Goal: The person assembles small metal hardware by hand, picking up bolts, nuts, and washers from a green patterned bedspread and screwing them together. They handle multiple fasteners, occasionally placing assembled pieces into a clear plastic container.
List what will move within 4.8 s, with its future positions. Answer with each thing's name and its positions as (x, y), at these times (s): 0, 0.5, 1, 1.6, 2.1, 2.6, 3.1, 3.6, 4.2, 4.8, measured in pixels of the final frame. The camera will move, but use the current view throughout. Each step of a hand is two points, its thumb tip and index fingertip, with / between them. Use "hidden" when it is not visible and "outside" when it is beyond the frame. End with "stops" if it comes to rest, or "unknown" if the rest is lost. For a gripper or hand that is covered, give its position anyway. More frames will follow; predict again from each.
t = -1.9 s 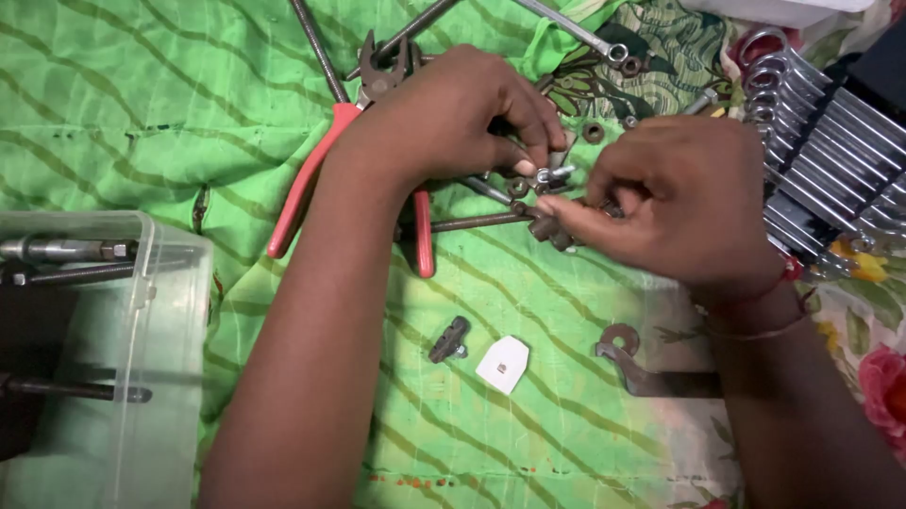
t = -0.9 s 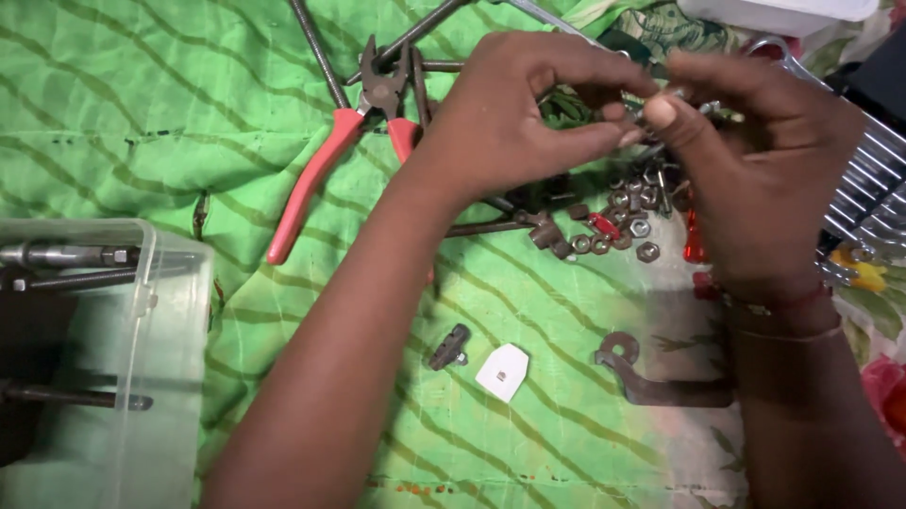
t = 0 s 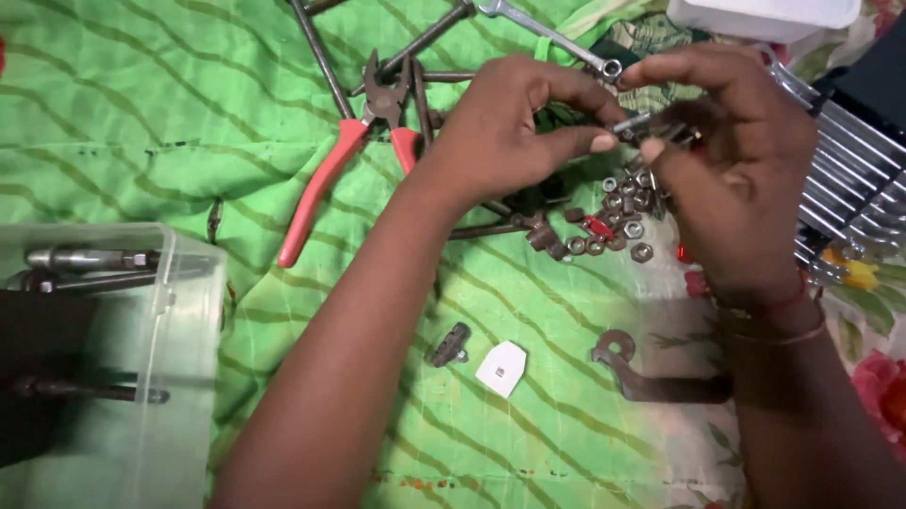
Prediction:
short silver bolt: (633, 124) (623, 125) (618, 128) (606, 127) (600, 158) (593, 186) (602, 161) (601, 133) hidden hidden
left hand: (606, 144)/(611, 114) (599, 148)/(603, 118) (596, 150)/(597, 124) (584, 147)/(589, 116) (582, 159)/(583, 122) (589, 165)/(593, 153) (582, 175)/(591, 142) (575, 144)/(582, 122) (550, 140)/(571, 114) (557, 141)/(569, 116)
right hand: (636, 132)/(640, 98) (647, 145)/(643, 97) (646, 133)/(636, 100) (671, 135)/(660, 106) (638, 134)/(612, 134) (669, 113)/(627, 123) (597, 172)/(606, 156) (593, 140)/(617, 102) (589, 118)/(614, 115) (586, 115)/(609, 115)

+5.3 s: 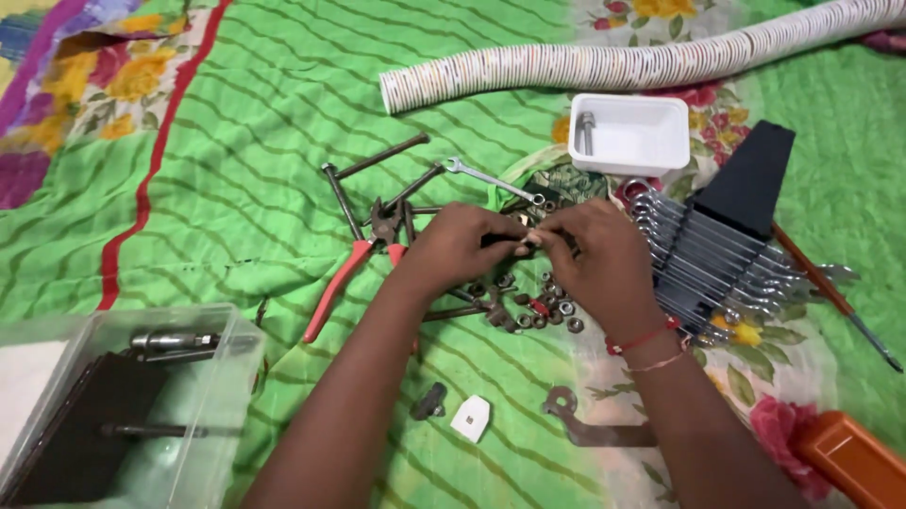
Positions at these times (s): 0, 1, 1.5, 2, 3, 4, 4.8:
short silver bolt: hidden hidden (535, 236) (532, 239) (527, 245) (350, 232) (162, 360)
left hand: (519, 250)/(529, 232) (519, 246)/(528, 225) (524, 251)/(526, 227) (523, 252)/(532, 230) (521, 256)/(531, 229) (342, 246)/(341, 211) (119, 392)/(133, 372)
right hand: (535, 235)/(542, 229) (530, 235)/(549, 216) (556, 243)/(542, 221) (541, 239)/(542, 220) (556, 244)/(540, 238) (551, 221)/(553, 191) (541, 225)/(542, 205)

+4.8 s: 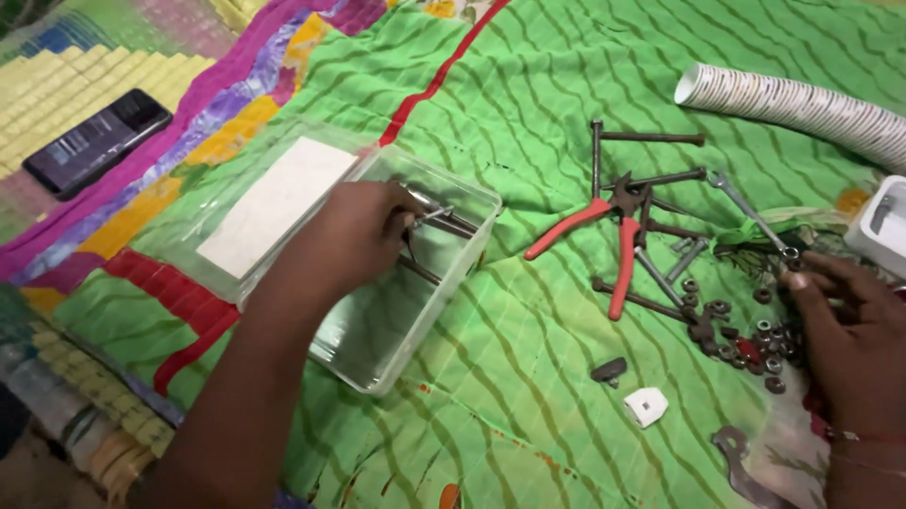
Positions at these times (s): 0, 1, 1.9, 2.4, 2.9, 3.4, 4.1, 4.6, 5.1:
short silver bolt: (433, 215) hidden hidden hidden (406, 246) stops
small red part with metal pins: (747, 349) (747, 349) (747, 349) (747, 349) (747, 349) (747, 349) (735, 342) (642, 309) (421, 247)
left hand: (406, 220)/(416, 212) (413, 244)/(414, 238) (434, 244)/(401, 255) (436, 221)/(419, 218) (618, 320)/(608, 318) (768, 286)/(737, 287) (714, 269)/(699, 273) (722, 257)/(707, 260) (712, 264)/(704, 266)
right hand: (795, 279)/(804, 263) (786, 285)/(796, 269) (789, 283)/(795, 268) (776, 279)/(786, 259) (789, 278)/(797, 260) (807, 280)/(793, 262) (752, 343)/(748, 331) (644, 319)/(653, 293) (591, 252)/(592, 229)

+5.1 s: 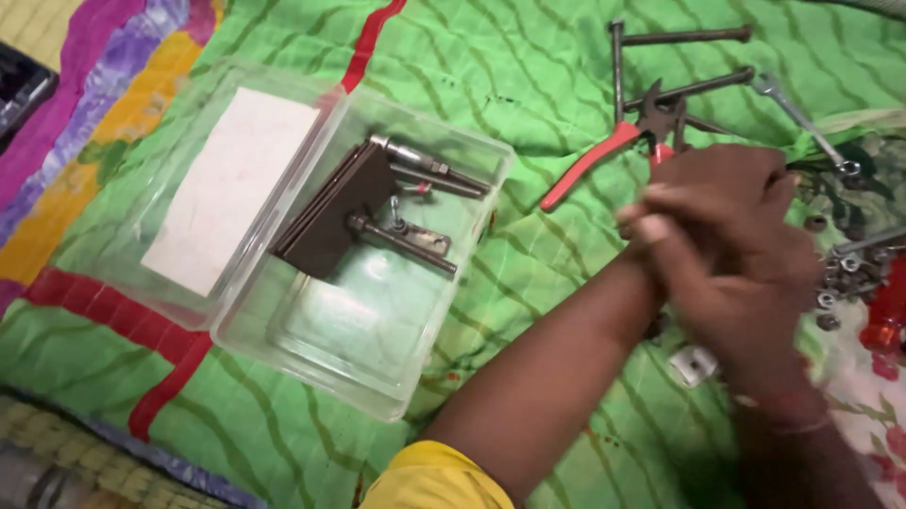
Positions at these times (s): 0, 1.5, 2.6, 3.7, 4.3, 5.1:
short dark bolt: hidden (808, 175) (808, 175) (808, 175) (783, 187) (838, 193)
left hand: (775, 181)/(761, 182) (789, 189)/(767, 190) (579, 60)/(638, 67) (602, 62)/(662, 73) (609, 61)/(666, 77) (806, 166)/(808, 145)
right hand: (648, 202)/(651, 171) (797, 257)/(792, 225) (855, 241)/(861, 227) (830, 177)/(832, 167) (785, 205)/(796, 187) (839, 204)/(826, 192)

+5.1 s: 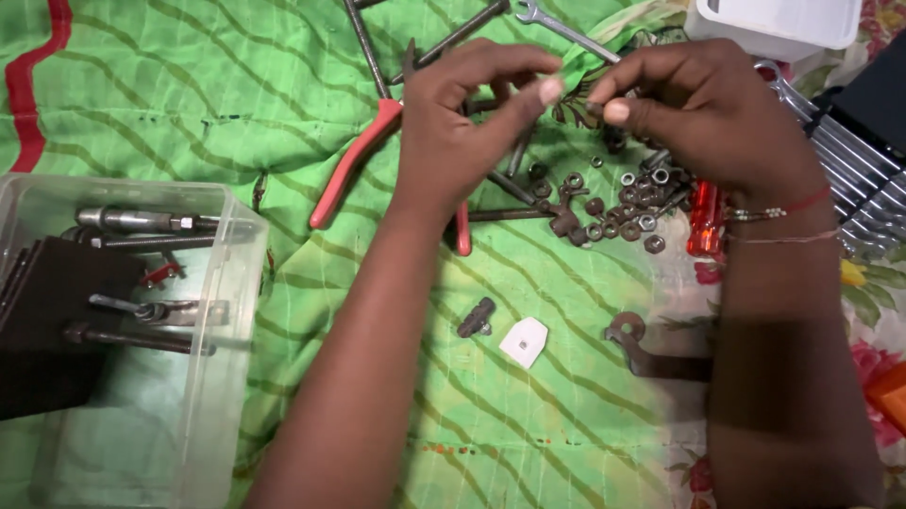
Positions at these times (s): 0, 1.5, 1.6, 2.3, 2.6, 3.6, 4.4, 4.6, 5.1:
short dark bolt: (596, 107) hidden hidden (571, 86) (575, 88) (564, 95) (570, 96) (567, 96) (562, 87)
small steel nut: hidden hidden hidden (619, 76) (610, 79) hidden (593, 89) (590, 86) (584, 79)
left hand: (554, 89)/(551, 63) (484, 37)/(506, 37) (467, 21)/(490, 18) (557, 97)/(568, 69) (563, 105)/(576, 78) (555, 98)/(570, 80) (551, 98)/(565, 84) (544, 100)/(563, 84) (542, 90)/(556, 78)
right hand: (608, 114)/(596, 103) (694, 101)/(688, 87) (693, 113)/(689, 96) (623, 94)/(636, 62) (612, 94)/(629, 66) (578, 100)/(594, 77) (584, 88)/(599, 66) (574, 89)/(595, 82) (593, 76)/(593, 90)

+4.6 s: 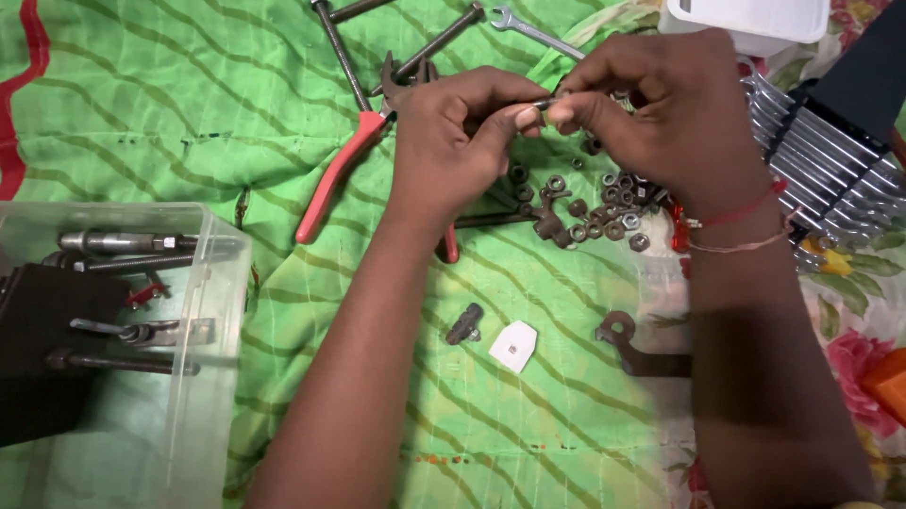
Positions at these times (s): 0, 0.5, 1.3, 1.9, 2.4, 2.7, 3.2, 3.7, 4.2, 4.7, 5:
short dark bolt: (545, 103) (540, 93) (536, 102) (525, 85) (540, 69) (562, 63) (371, 203) (165, 291) stops
small steel nut: (562, 95) (554, 88) hidden hidden (543, 66) (574, 37) (367, 171) (140, 280) stops
long silver bolt: (494, 146) (494, 146) (494, 146) (494, 146) (494, 146) (494, 146) (494, 146) (494, 146) (494, 146) (496, 148) (517, 161)
left hand: (520, 110)/(537, 92) (517, 100)/(530, 88) (514, 105)/(517, 101) (506, 81)/(512, 81) (522, 89)/(524, 70) (404, 24)/(452, 16) (324, 24)/(405, 3) (320, 12)/outside (317, 35)/outside (437, 34)/(466, 20) (387, 23)/(427, 9)
right hand: (545, 99)/(567, 90) (562, 85)/(564, 98) (544, 71)/(563, 131) (550, 62)/(524, 88) (541, 85)/(535, 55) (562, 33)/(524, 18) (363, 217)/(297, 190) (290, 284)/(237, 206) outside (511, 157)/(512, 98) (584, 156)/(576, 143)

